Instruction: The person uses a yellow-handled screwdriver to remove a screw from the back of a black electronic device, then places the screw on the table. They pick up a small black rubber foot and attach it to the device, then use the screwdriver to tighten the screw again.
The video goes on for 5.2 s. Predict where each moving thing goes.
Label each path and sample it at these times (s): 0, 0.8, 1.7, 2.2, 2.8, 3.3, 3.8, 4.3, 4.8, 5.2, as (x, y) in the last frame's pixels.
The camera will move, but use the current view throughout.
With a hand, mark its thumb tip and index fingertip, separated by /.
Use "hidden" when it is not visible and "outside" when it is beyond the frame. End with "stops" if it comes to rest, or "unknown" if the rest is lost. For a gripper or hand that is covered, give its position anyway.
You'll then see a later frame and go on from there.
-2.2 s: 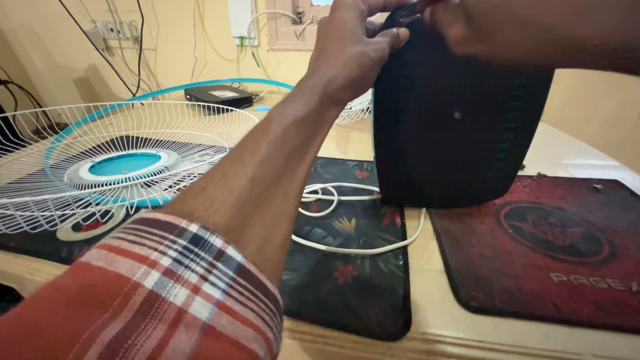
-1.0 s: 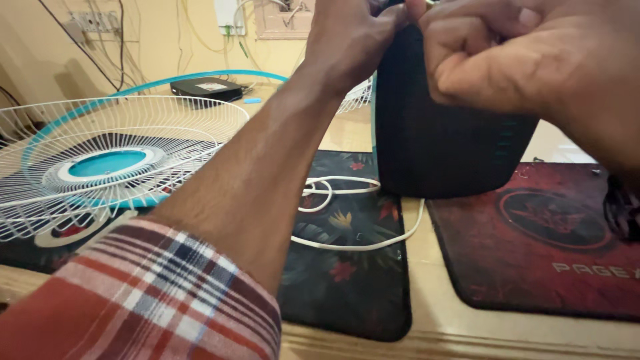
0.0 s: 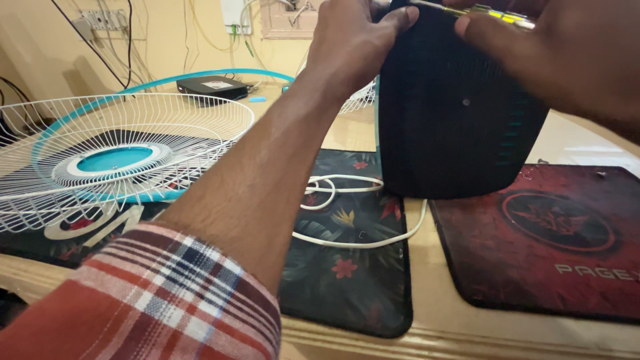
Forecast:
yellow-handled screwdriver: (482, 13) hidden (437, 30) (454, 36) (468, 22) (433, 4) (456, 9) (448, 26) (443, 27) (451, 22)
left hand: (410, 16)/(394, 21) (413, 15)/outside (411, 19)/(392, 16) (412, 15)/(401, 5) (408, 12)/outside (413, 17)/outside (411, 16)/outside (418, 16)/outside (417, 15)/outside (423, 16)/outside

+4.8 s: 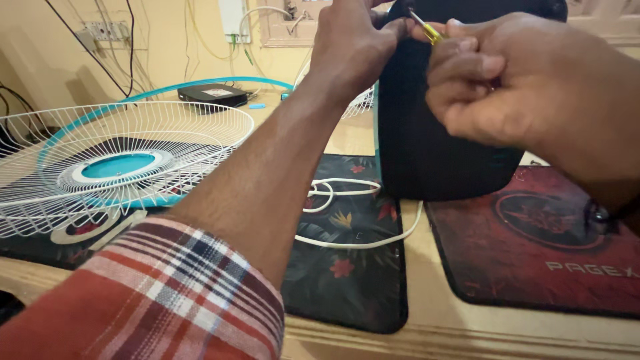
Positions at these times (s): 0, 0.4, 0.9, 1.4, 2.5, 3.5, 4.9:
yellow-handled screwdriver: (432, 34) (439, 29) (438, 32) (455, 34) (423, 12) (425, 27) (446, 28)
table fan with black base: (456, 101) (457, 102) (458, 101) (457, 101) (458, 102) (452, 98) (444, 97)
left hand: (407, 22)/outside (413, 23)/outside (412, 23)/outside (407, 25)/outside (409, 28)/(395, 6) (393, 29)/outside (395, 28)/outside
right hand: (456, 35)/(440, 38) (446, 22)/(429, 31) (460, 23)/(457, 36) (441, 50)/(440, 20) (454, 6)/(440, 9) (439, 22)/(424, 26) (426, 35)/(416, 12)

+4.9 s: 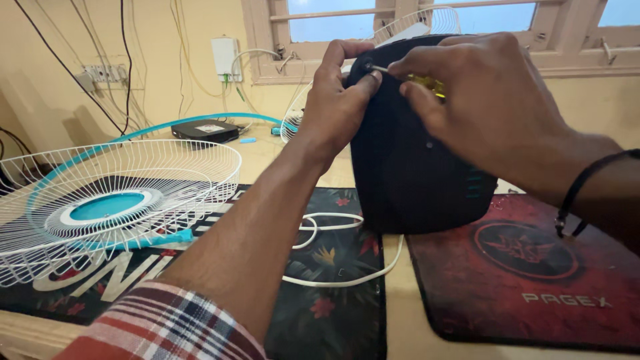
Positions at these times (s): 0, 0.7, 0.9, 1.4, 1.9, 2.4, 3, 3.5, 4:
yellow-handled screwdriver: (420, 82) (425, 85) (394, 72) (391, 71) (416, 94) (416, 90) (409, 85) (385, 74) (384, 78)
right hand: (403, 88)/(393, 68) (409, 93)/(394, 71) (417, 85)/(404, 72) (396, 80)/(376, 68) (398, 101)/(391, 74) (405, 101)/(402, 74) (401, 93)/(394, 80) (398, 78)/(398, 73) (386, 77)/(381, 93)

